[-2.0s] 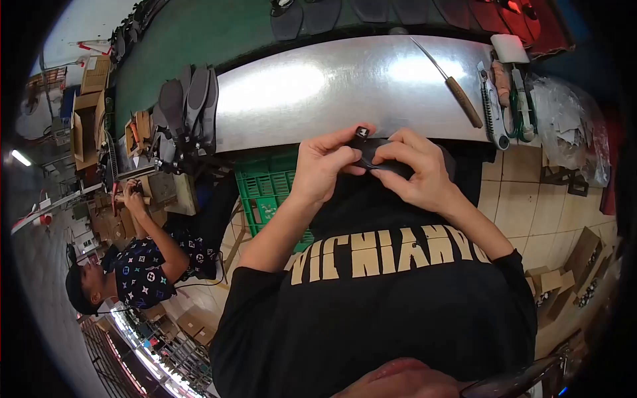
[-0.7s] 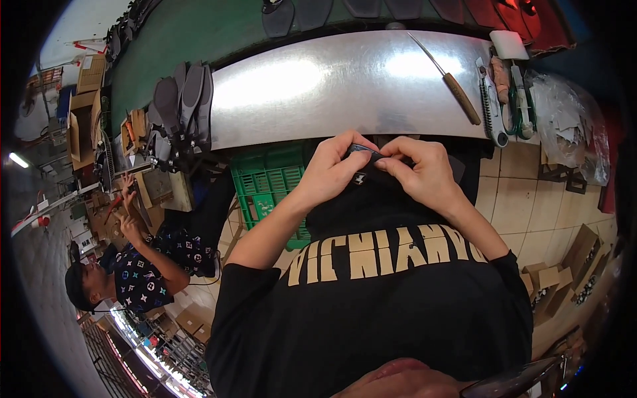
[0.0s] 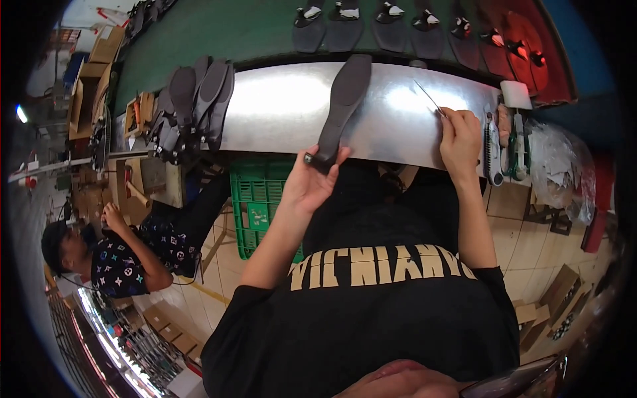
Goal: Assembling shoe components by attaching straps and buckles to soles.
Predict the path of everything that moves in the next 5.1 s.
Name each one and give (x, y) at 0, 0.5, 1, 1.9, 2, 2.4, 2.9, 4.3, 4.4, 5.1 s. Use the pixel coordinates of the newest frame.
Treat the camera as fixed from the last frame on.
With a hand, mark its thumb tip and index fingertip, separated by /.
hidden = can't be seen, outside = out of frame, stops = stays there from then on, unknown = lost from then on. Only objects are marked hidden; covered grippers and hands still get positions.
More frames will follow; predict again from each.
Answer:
black sole with attached heel: (341, 107) (373, 107) (380, 109) (392, 111) (381, 111) (388, 120) (393, 138) (309, 118) stops
wooden-handled awl: (444, 116) (377, 175) (380, 178) (383, 172) (377, 180) (387, 165) (389, 175) (365, 183) (358, 192) (380, 163)
left hand: (313, 145)/(331, 143) (340, 135)/(349, 136) (345, 137)/(357, 141) (350, 142)/(361, 151) (350, 141)/(361, 149) (344, 141)/(359, 148) (304, 140)/(348, 153) (292, 131)/(336, 147) (295, 129)/(339, 146) (340, 135)/(349, 113)
right hand: (446, 121)/(445, 104) (380, 181)/(373, 149) (383, 181)/(377, 147) (383, 175)/(376, 152) (379, 184)/(371, 157) (387, 170)/(375, 161) (390, 174)/(373, 166) (368, 191)/(371, 190) (359, 205)/(364, 204) (385, 166)/(371, 140)

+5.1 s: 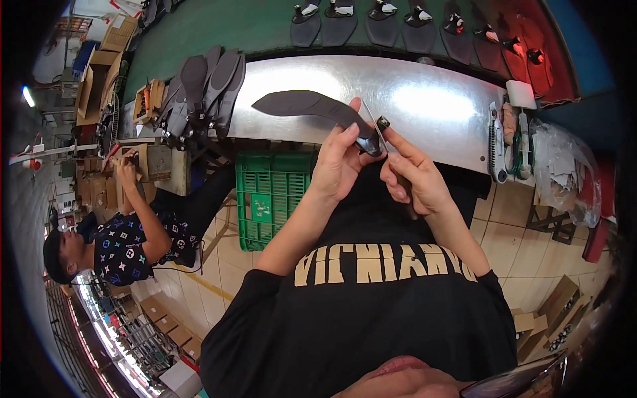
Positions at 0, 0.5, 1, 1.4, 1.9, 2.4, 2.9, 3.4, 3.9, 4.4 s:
black sole with attached heel: (318, 107) (305, 108) (322, 111) (306, 113) (309, 109) (317, 112) (302, 110) (314, 114) (320, 116) (314, 113)
wooden-handled awl: (387, 153) (386, 161) (375, 184) (380, 164) (372, 174) (375, 171) (370, 173) (369, 179) (373, 181) (368, 177)
left hand: (350, 122)/(359, 103) (367, 146)/(355, 111) (315, 107)/(341, 120) (294, 116)/(341, 133) (293, 116)/(342, 140) (305, 115)/(342, 139) (288, 121)/(343, 142) (301, 120)/(345, 145) (304, 111)/(337, 133) (301, 113)/(336, 143)
right hand: (393, 155)/(380, 130) (388, 163)/(377, 139) (379, 183)/(363, 153) (378, 170)/(385, 171) (371, 180)/(380, 180) (374, 179)/(381, 182) (368, 179)/(377, 178) (368, 188)/(375, 184) (378, 186)/(372, 140) (371, 181)/(361, 146)

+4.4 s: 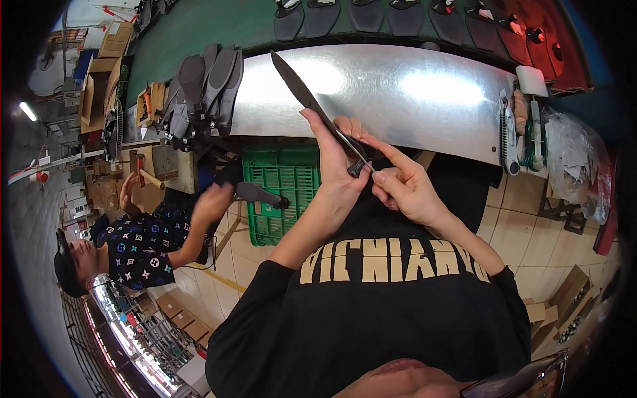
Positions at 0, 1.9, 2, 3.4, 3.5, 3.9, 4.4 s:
black sole with attached heel: (315, 107) (177, 109) (174, 108) hidden hidden hidden hidden
wooden-handled awl: (374, 172) (448, 99) (450, 97) (480, 101) (481, 100) (478, 105) (478, 105)
black square-toed sole: (288, 24) (288, 24) (288, 24) (350, 30) (397, 115) (441, 133) (405, 151)
glossy black heel: (287, 5) (287, 5) (287, 5) (328, 26) (377, 95) (355, 133) (361, 143)
left hand: (301, 109)/(340, 138) (197, 119)/(199, 108) (188, 118)/(189, 108) (315, 35)/(312, 19) (353, 86)/(359, 67) (345, 130)/(351, 117) (349, 139)/(349, 114)
right hand: (378, 177)/(366, 140) (446, 94)/(434, 82) (446, 94)/(435, 82) (450, 108)/(445, 86) (440, 104)/(438, 83) (441, 106)/(449, 103) (400, 169)/(404, 123)

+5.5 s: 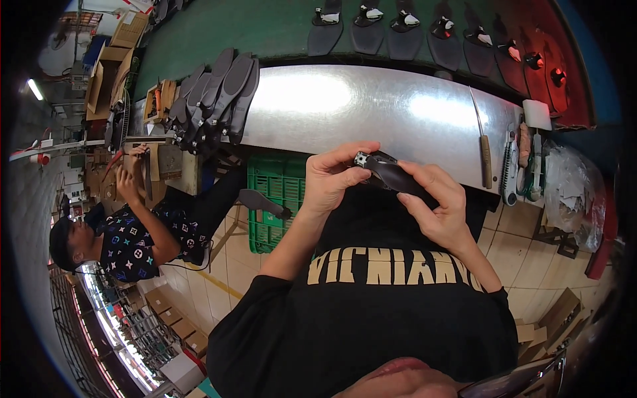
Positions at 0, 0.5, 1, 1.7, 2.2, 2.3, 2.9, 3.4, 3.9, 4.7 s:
wooden-handled awl: (483, 138) (483, 138) (483, 138) (483, 138) (483, 138) (483, 138) (483, 138) (483, 138) (483, 138) (402, 179)
black square-toed sole: (406, 182) (408, 186) (408, 188) (409, 184) (409, 192) (410, 193) (418, 193) (418, 196) (401, 182) (421, 116)
glossy black heel: (370, 164) (378, 171) (380, 177) (387, 170) (388, 174) (389, 173) (386, 179) (385, 189) (370, 179) (371, 167)
left hand: (366, 173)/(368, 147) (364, 182)/(372, 159) (363, 186)/(376, 167) (371, 172)/(386, 153) (373, 178)/(387, 157) (374, 178)/(387, 155) (371, 163)/(387, 156) (380, 173)/(393, 174) (361, 161)/(369, 158) (368, 134)/(380, 141)
right hand: (405, 197)/(404, 164) (405, 196)/(402, 164) (400, 197)/(396, 168) (403, 187)/(397, 178) (398, 206)/(398, 186) (397, 205)/(400, 186) (406, 189)/(411, 179) (405, 188)/(415, 188) (419, 169)/(422, 161) (403, 181)/(398, 150)

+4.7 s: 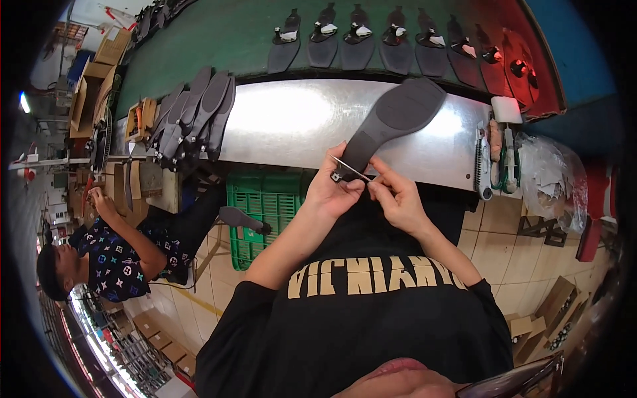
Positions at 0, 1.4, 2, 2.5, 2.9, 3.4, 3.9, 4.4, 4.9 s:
wooden-handled awl: (374, 183) (362, 182) (362, 180) (347, 194) (355, 190) (358, 178) (392, 160) (383, 157) (327, 193)
black square-toed sole: (388, 121) (290, 119) (285, 125) (292, 116) (287, 119) (295, 118) (185, 105) hidden hidden
glossy black heel: (342, 173) (339, 174) (341, 175) (340, 171) (337, 172) (338, 172) (197, 151) hidden hidden
black sole with attached heel: (244, 220) (244, 220) (244, 220) (244, 220) (244, 220) (244, 220) (244, 220) (238, 218) (266, 179)
left hand: (339, 142)/(351, 149) (310, 135)/(337, 153) (303, 138)/(332, 158) (295, 137)/(331, 153) (297, 136)/(328, 155) (297, 136)/(331, 153) (181, 107)/(191, 113) (258, 231)/(251, 221) (257, 181)/(254, 175)
right hand: (375, 185)/(369, 156) (366, 186)/(369, 186) (362, 186)/(367, 187) (354, 200)/(358, 199) (360, 194)/(359, 156) (358, 180)/(347, 149) (402, 153)/(390, 137) (397, 150)/(386, 141) (324, 204)/(319, 167)

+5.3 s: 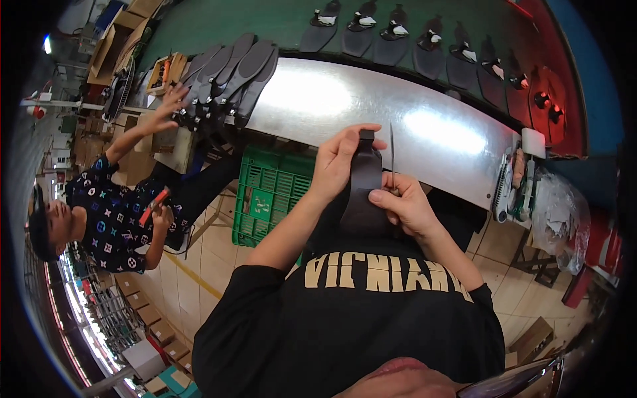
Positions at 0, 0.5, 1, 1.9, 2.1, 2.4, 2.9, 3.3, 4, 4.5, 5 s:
wooden-handled awl: (393, 179) (423, 181) (478, 144) (469, 162) stops
black sole with attached heel: (364, 187) (372, 199) (382, 194) (381, 202) (375, 200) (380, 215) (381, 219) (381, 219) (379, 224) (374, 232) (375, 230)
light-colored utility knife: (503, 188) (503, 188) (503, 188) (506, 166) (460, 187) (410, 221) (412, 221) (412, 222) (411, 225) (409, 233) (408, 232)
left hand: (356, 135)/(372, 129) (373, 157)/(384, 143) (383, 175)/(388, 142) (387, 231)/(394, 177) (383, 221)/(388, 184) (388, 234)/(386, 209) (389, 240)/(384, 212) (389, 240)/(384, 212) (387, 243)/(384, 216) (384, 251)/(384, 227) (382, 249)/(385, 228)
right hand: (369, 194)/(369, 195) (403, 184)/(403, 180) (465, 147)/(467, 134) (501, 170)/(509, 151) (457, 196)/(452, 169) (406, 228)/(401, 198) (407, 228)/(402, 197) (407, 228)/(402, 199) (405, 232)/(399, 204) (404, 239)/(394, 210) (401, 235)/(397, 209)

